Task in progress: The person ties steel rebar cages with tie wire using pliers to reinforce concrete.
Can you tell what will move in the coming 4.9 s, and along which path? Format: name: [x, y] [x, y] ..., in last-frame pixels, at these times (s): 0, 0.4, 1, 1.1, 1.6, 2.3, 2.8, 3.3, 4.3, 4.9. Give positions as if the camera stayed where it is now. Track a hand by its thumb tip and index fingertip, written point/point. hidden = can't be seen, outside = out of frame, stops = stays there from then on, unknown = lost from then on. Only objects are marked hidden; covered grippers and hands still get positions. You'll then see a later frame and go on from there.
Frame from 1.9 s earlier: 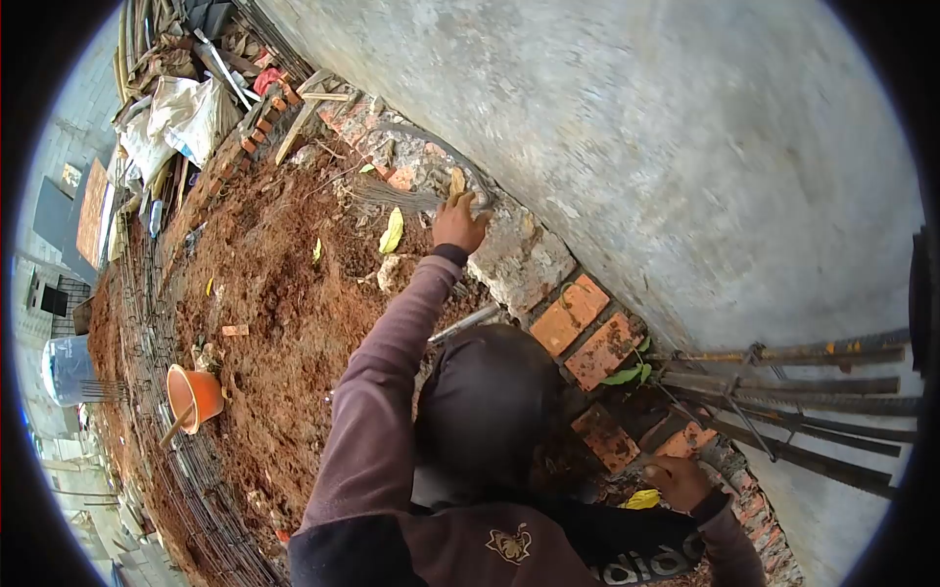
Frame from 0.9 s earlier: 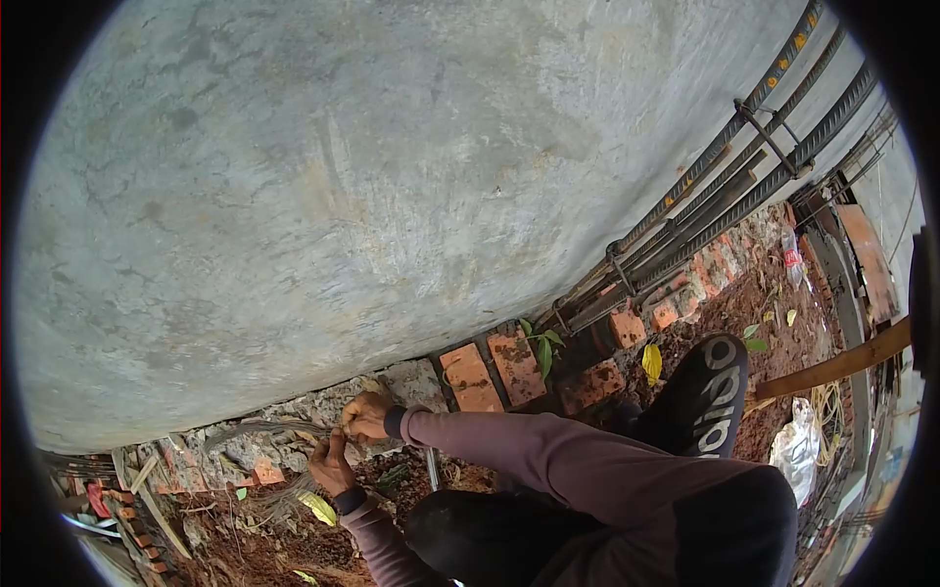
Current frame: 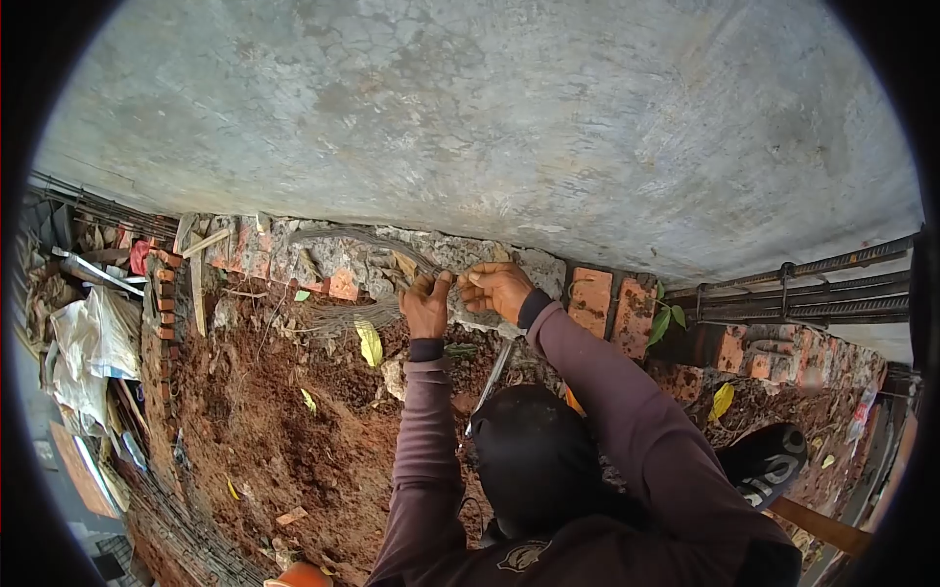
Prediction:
length of thin tie wire: [458, 279] [466, 279] [784, 421] [753, 418] [850, 453] [731, 430] [653, 387] [670, 365] [829, 410] [831, 394]
bent bundle of grey tie wires: [408, 264] [395, 250] [408, 240] [411, 249] stops
left hand: [445, 274]/[443, 287] [435, 261]/[439, 273] [457, 258]/[426, 263] [572, 291]/[544, 266] [777, 428]/[783, 417] [720, 441]/[731, 430] [676, 412]/[610, 353] [678, 340]/[681, 293] [800, 422]/[802, 405] [814, 400]/[809, 367]
right hand: [472, 273]/[461, 277] [475, 269]/[479, 287] [821, 451]/[829, 466] [816, 463]/[832, 468] unknown

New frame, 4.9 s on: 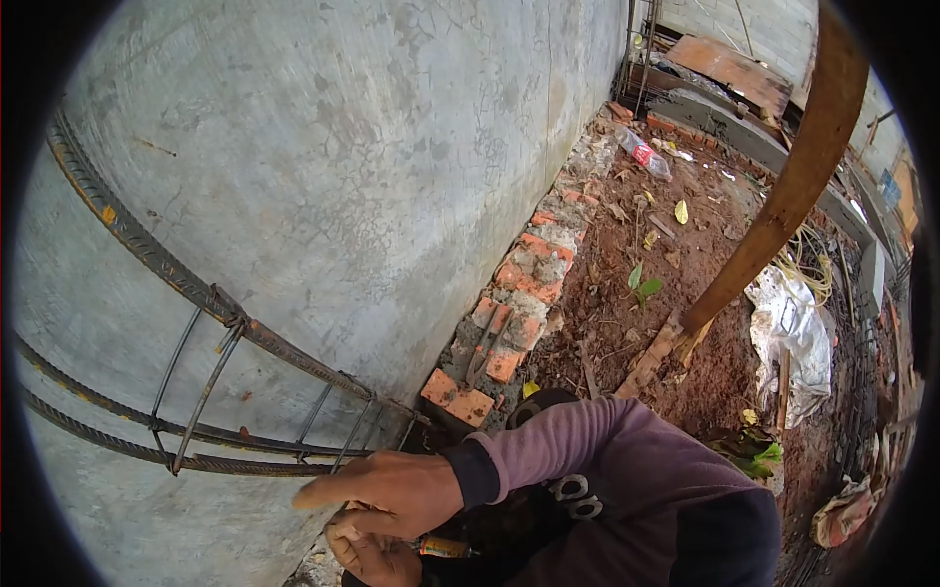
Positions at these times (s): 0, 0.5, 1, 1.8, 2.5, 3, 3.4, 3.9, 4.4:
length of thin tie wire: [345, 508] [303, 580] outside outside [339, 575] [385, 520] [440, 429] [420, 400] [351, 329]
left hand: [345, 528]/[326, 514] outside outside outside outside outside [248, 554]/[228, 532] [388, 402]/[402, 381] [305, 404]/[286, 381]
right hand: [345, 528]/[320, 505] [406, 524]/[372, 531] [394, 581]/[403, 557] [414, 552]/[440, 549] [399, 544]/[376, 547] [470, 452]/[452, 463] [489, 398]/[482, 403] [434, 408]/[410, 394] [391, 337]/[364, 329]

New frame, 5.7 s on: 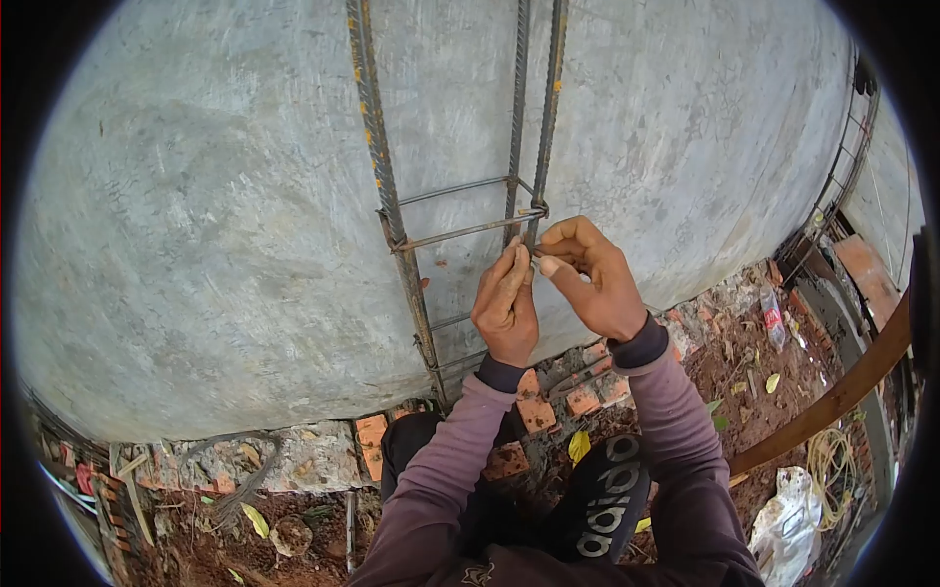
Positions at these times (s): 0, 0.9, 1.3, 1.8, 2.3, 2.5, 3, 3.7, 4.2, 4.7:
steel tie-wire pliers: [579, 376] [579, 376] [579, 376] [579, 376] [571, 382] [579, 388] [645, 302] [587, 277] [586, 295] [572, 308]
length of thin tie wire: [535, 252] [529, 266] [534, 283] [575, 314] [570, 307] [566, 303] [564, 300] [563, 304] [557, 311] [547, 325]
left hand: [527, 270]/[523, 245] [521, 250]/[526, 243] [530, 255]/[533, 249] [525, 255]/[528, 249] [526, 256]/[528, 242] [524, 255]/[528, 246] [526, 257]/[527, 243] [522, 256]/[530, 242] [519, 258]/[528, 244] [550, 304]/[581, 299]
right hand: [549, 259]/[546, 256] [544, 263]/[551, 264] [551, 306]/[544, 296] [568, 301]/[549, 320] [594, 385]/[578, 367] [594, 399]/[595, 382] [656, 345]/[649, 329] [639, 302]/[618, 252] [598, 341]/[617, 338] [566, 362]/[570, 358]

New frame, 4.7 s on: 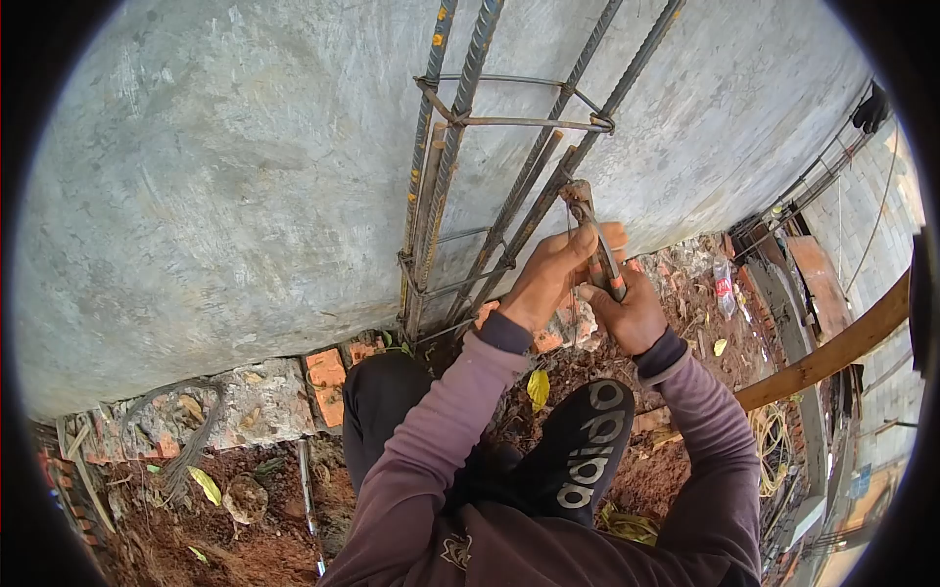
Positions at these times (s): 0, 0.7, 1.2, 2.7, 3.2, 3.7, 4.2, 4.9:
steel tie-wire pliers: [595, 238] [635, 232] [639, 221] [628, 230] [555, 337] [549, 330] [544, 323] [544, 323]
length of thin tie wire: [570, 252] [640, 204] [628, 208] [626, 238] [520, 320] [583, 282] [582, 160] [567, 144]
left hand: [592, 229]/[610, 230] [654, 200]/[657, 194] [627, 169]/[654, 210] [642, 217]/[633, 209] [521, 319]/[522, 325] [588, 276]/[590, 267] [564, 209]/[542, 185] [538, 152]/[536, 145]
right hand: [583, 295]/[584, 292] [672, 310]/[684, 301] [698, 288]/[723, 256] [636, 312]/[629, 307] [573, 362]/[559, 344] [588, 299]/[567, 290] [608, 191]/[597, 169] [582, 151]/[566, 138]

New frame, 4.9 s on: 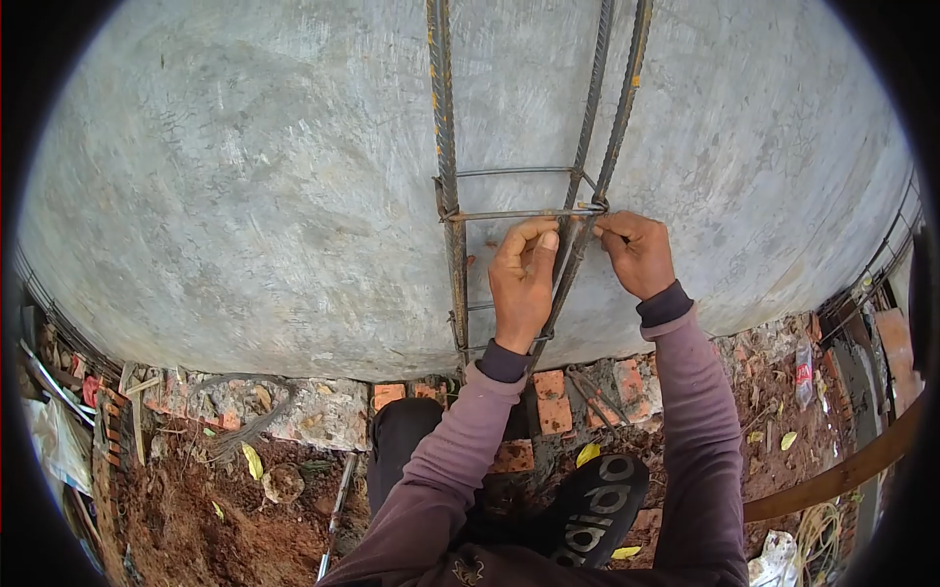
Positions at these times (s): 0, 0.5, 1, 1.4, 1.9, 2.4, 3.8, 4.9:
steel tie-wire pliers: [593, 396] [593, 396] [593, 396] [593, 396] [593, 396] [593, 396] [731, 278] [629, 232]
length of thin tie wire: [592, 225] [688, 301] [683, 313] [669, 299] [576, 239] [591, 223] [643, 281] [639, 268]
left hand: [551, 235]/[554, 228] [566, 237]/[551, 209] [567, 228]/[560, 218] [559, 231]/[552, 215] [568, 230]/[560, 222] [567, 231]/[563, 221] [565, 236]/[556, 210] [565, 250]/[555, 207]
right hand: [607, 231]/[591, 219] [596, 232]/[583, 218] [595, 240]/[591, 226] [594, 243]/[593, 235] [588, 249]/[585, 242] [605, 223]/[607, 226] [731, 318]/[730, 294] [695, 267]/[664, 201]

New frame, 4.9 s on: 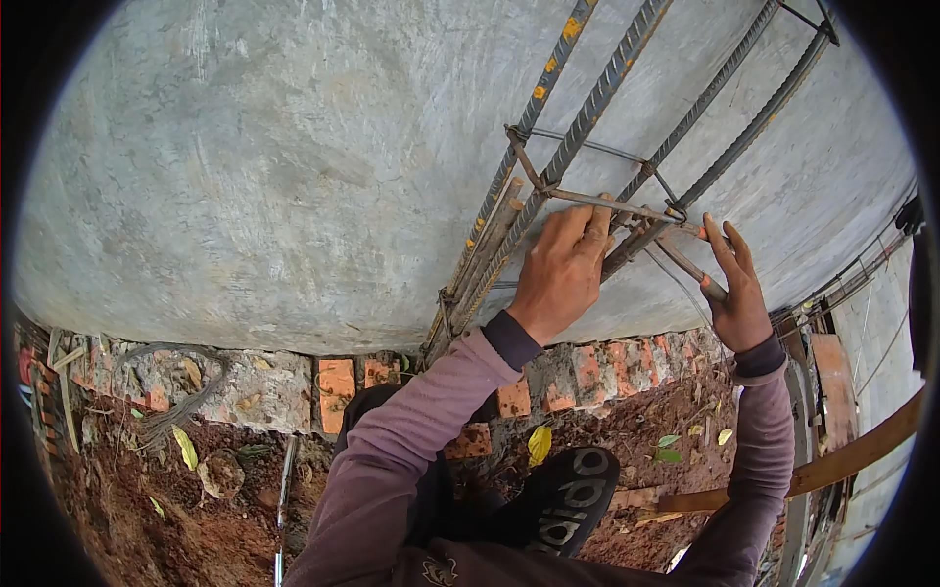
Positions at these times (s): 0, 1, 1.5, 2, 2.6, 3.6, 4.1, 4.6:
steel tie-wire pliers: [668, 239] [668, 246] [640, 271] [628, 275] [638, 281] [669, 271] [658, 280] [642, 283]
length of thin tie wire: [676, 279] [675, 287] [665, 325] [641, 355] [628, 258] [633, 242] [626, 244] [626, 233]
left hand: [603, 244]/[610, 196] [600, 243]/[612, 190] [591, 248]/[604, 202] [643, 324]/[629, 310] [676, 280]/[676, 273] [673, 232]/[685, 258] [672, 251]/[692, 249] [677, 245]/[680, 240]
right hand: [713, 283]/[710, 218] [714, 284]/[706, 232] [639, 308]/[638, 315] [612, 326]/[610, 324] [628, 347]/[632, 292] [695, 316]/[715, 305] [670, 364]/[673, 364] [645, 353]/[650, 342]

